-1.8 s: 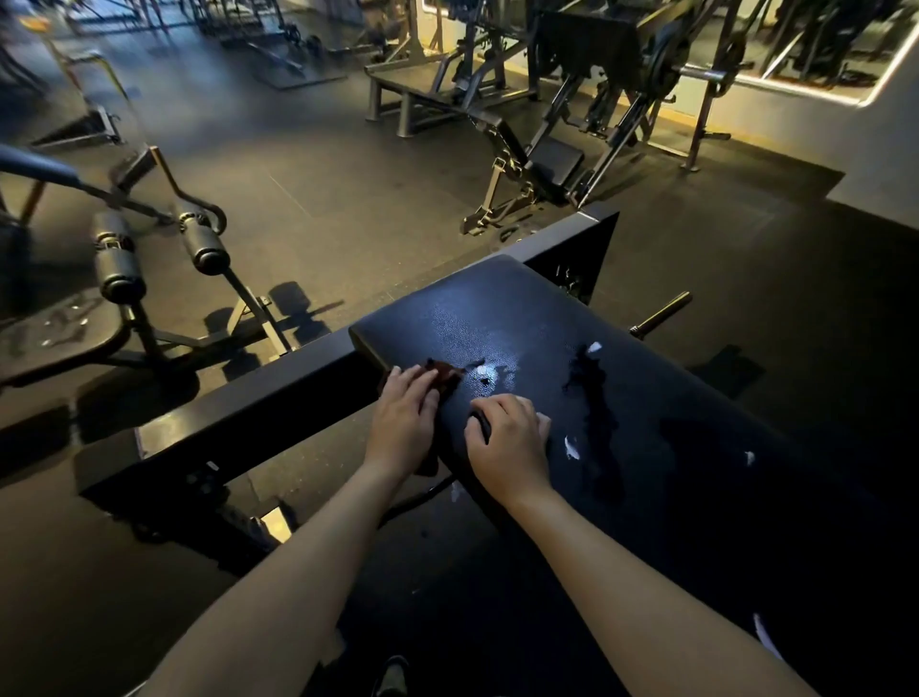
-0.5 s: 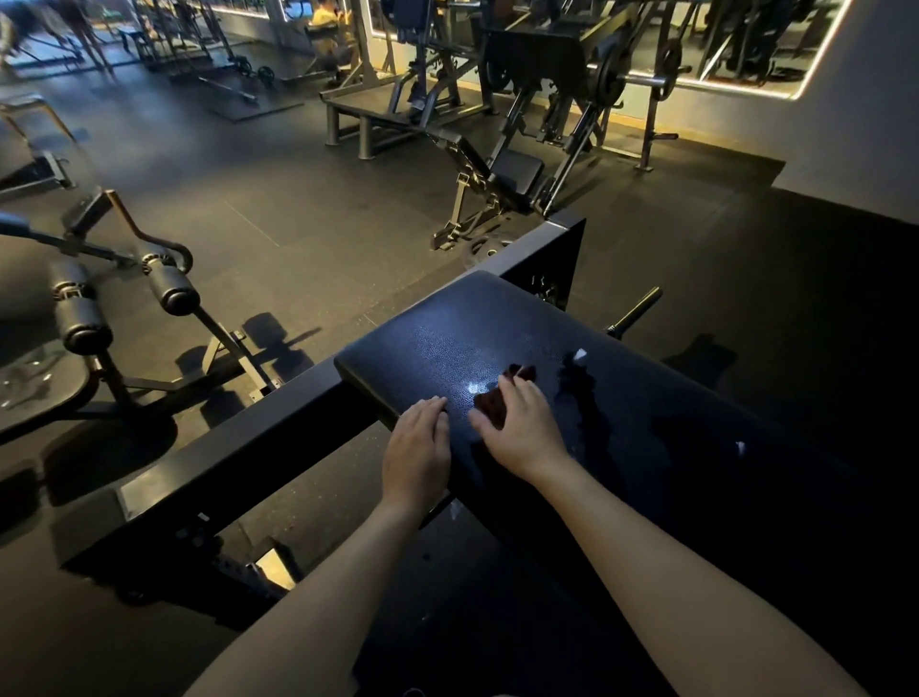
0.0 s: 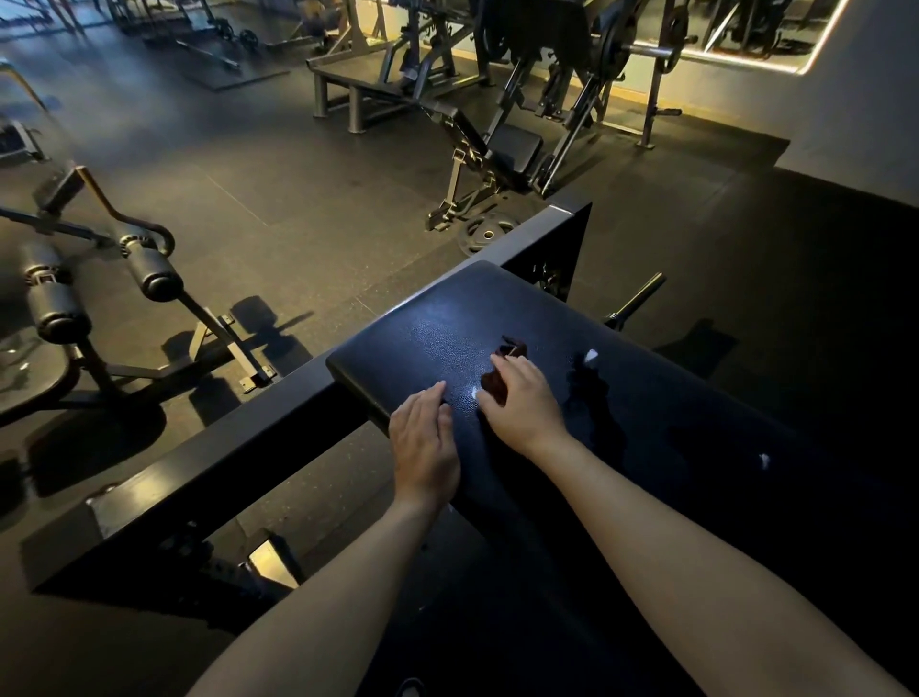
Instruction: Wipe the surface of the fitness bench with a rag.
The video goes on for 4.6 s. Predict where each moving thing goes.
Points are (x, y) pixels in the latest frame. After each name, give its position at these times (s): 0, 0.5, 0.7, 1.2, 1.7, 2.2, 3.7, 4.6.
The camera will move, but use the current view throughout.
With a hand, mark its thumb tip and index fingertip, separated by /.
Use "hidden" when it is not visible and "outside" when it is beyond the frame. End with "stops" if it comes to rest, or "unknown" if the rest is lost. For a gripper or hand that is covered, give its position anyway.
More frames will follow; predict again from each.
dark brown rag: (501, 375) (495, 386) (501, 369) (501, 363) (485, 385) (469, 397) (417, 426) (428, 415)
left hand: (439, 405)/(440, 387) (438, 406)/(440, 389) (439, 406)/(441, 387) (438, 405)/(440, 386) (438, 420)/(439, 389) (437, 426)/(440, 396) (399, 428)/(409, 407) (437, 455)/(441, 429)
right hand: (482, 389)/(492, 358) (494, 394)/(482, 382) (494, 389)/(484, 369) (484, 381)/(484, 360) (490, 380)/(486, 362) (476, 402)/(470, 389) (417, 422)/(402, 407) (456, 439)/(449, 423)

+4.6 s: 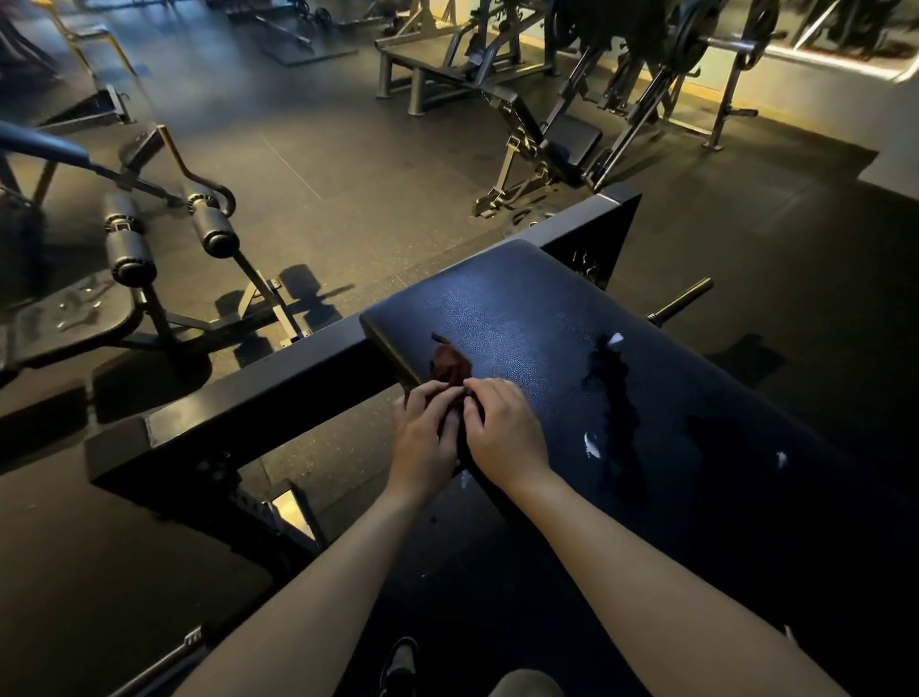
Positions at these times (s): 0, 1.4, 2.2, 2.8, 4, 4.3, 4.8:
dark brown rag: (448, 374) (446, 339) (459, 367) (428, 354) (546, 372) (533, 355) (562, 346)
left hand: (452, 411)/(459, 388) (453, 353)/(451, 344) (446, 387)/(455, 373) (425, 370)/(429, 357) (501, 369)/(502, 358) (520, 360)/(525, 353) (554, 356)/(553, 345)
right hand: (471, 398)/(467, 384) (493, 367)/(492, 352) (466, 386)/(463, 372) (464, 391)/(463, 369) (569, 353)/(560, 343) (526, 382)/(523, 375) (563, 379)/(551, 368)

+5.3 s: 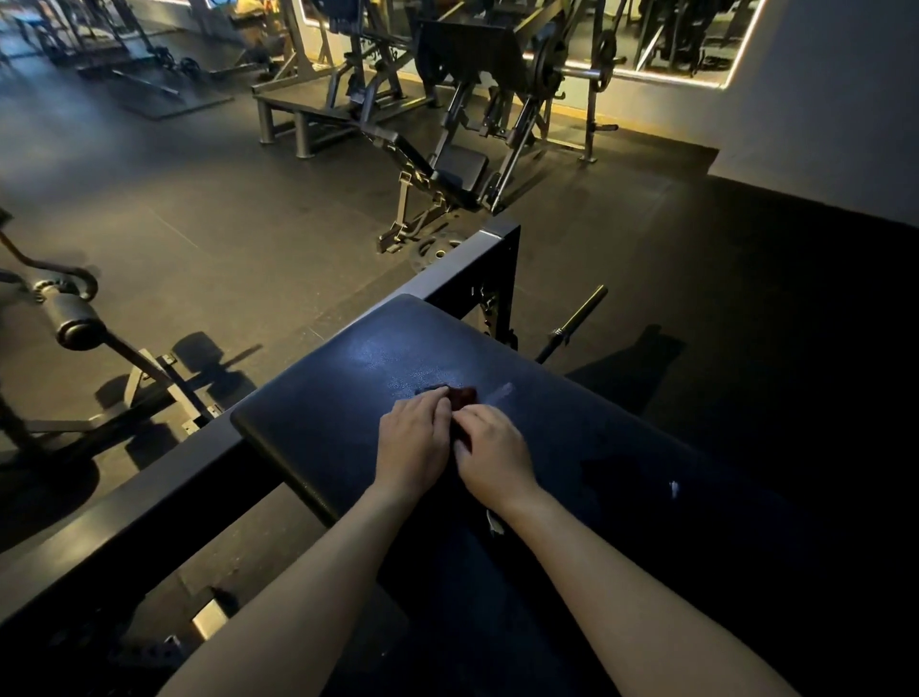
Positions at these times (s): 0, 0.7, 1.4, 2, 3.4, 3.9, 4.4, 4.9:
dark brown rag: (458, 402) (493, 386) (483, 388) (455, 391) (492, 371) (487, 353) (466, 336) (467, 352)
left hand: (442, 401)/(447, 389) (452, 400)/(456, 386) (444, 396)/(451, 384) (436, 391)/(444, 375) (447, 397)/(449, 380) (449, 383)/(447, 366) (447, 358)/(443, 346) (449, 364)/(451, 357)
right hand: (457, 436)/(449, 418) (504, 384)/(503, 366) (481, 392)/(482, 377) (456, 412)/(448, 394) (503, 363)/(506, 345) (494, 354)/(501, 334) (469, 326)/(475, 313) (474, 354)/(469, 339)

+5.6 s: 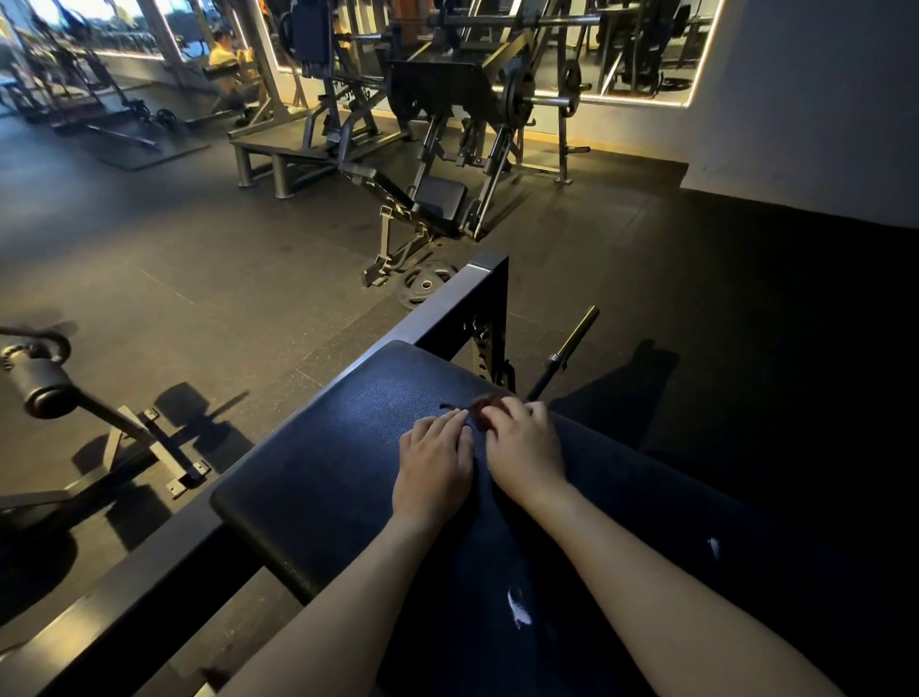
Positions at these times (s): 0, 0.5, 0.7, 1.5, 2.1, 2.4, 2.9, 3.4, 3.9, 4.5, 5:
dark brown rag: (485, 410) (490, 405) (481, 417) (486, 440) (414, 500) (368, 541) (317, 616) (268, 592) (310, 579) (325, 586) (373, 595)
left hand: (467, 430)/(466, 410) (464, 425)/(462, 410) (464, 426)/(463, 411) (414, 530)/(408, 500) (365, 578)/(358, 544) (353, 602)/(340, 562) (300, 638)/(307, 587) (299, 597)/(264, 560) (297, 597)/(301, 560) (316, 605)/(315, 564) (357, 605)/(360, 566)
right hand: (489, 427)/(486, 403) (486, 423)/(483, 403) (491, 419)/(483, 404) (484, 461)/(483, 439) (416, 512)/(410, 484) (382, 537)/(372, 510) (315, 612)/(301, 588) (350, 640)/(342, 610) (361, 620)/(359, 597) (371, 661)/(375, 616) (411, 685)/(409, 647)

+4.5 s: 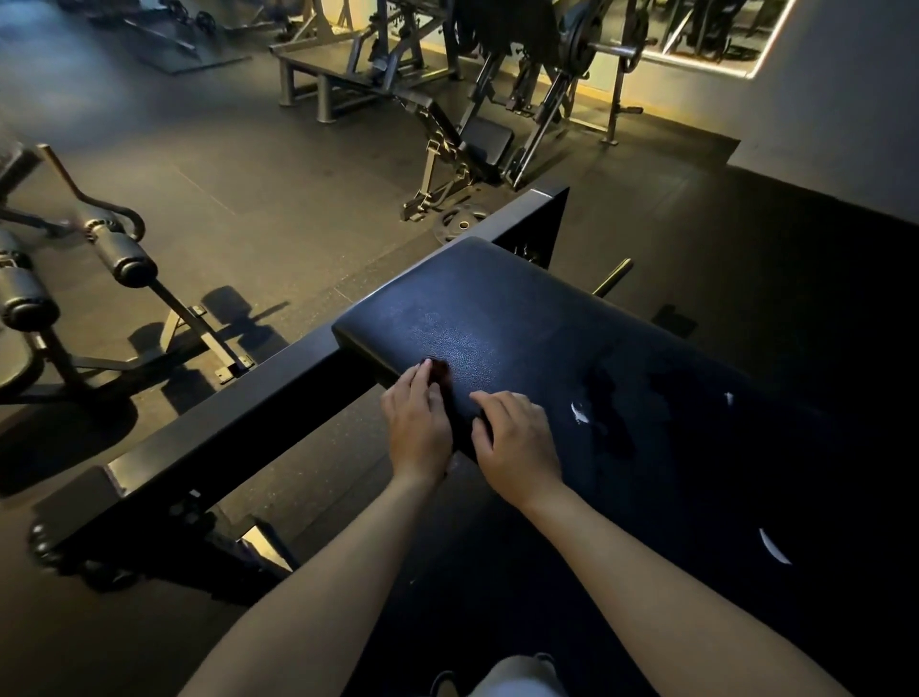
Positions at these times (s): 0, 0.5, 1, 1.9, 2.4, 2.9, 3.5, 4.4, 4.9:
dark brown rag: (438, 381) (474, 390) (502, 402) (560, 471) (492, 439) (439, 397) (505, 440) (650, 458) (596, 444)
left hand: (433, 390)/(430, 367) (465, 392)/(464, 372) (492, 407)/(489, 389) (556, 483)/(552, 451) (502, 461)/(498, 431) (452, 411)/(450, 389) (522, 455)/(520, 431) (655, 483)/(636, 440) (573, 470)/(554, 445)
right hand: (479, 420)/(477, 401) (508, 435)/(502, 420) (544, 456)/(536, 443) (581, 479)/(566, 461) (513, 441)/(503, 425) (488, 428)/(479, 411) (566, 477)/(555, 465) (662, 479)/(640, 445) (606, 468)/(592, 438)

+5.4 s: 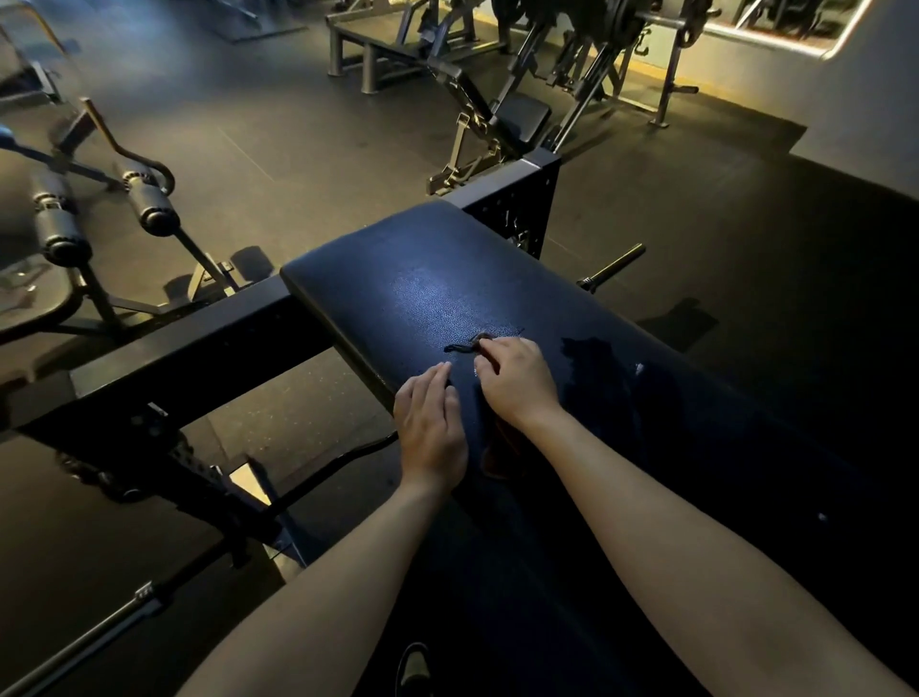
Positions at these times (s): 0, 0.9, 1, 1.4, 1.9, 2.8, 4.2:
dark brown rag: (484, 359) (474, 369) (489, 353) (459, 383) (457, 353) (418, 401) (402, 413)
left hand: (445, 386)/(444, 368) (445, 388)/(443, 368) (444, 387)/(445, 367) (443, 386)/(440, 364) (443, 386)/(436, 360) (423, 411)/(411, 376) (401, 383)/(405, 366)
right hand: (480, 357)/(479, 346) (492, 377)/(475, 365) (500, 356)/(490, 336) (467, 393)/(448, 383) (472, 368)/(460, 355) (430, 389)/(406, 377) (462, 413)/(463, 401)

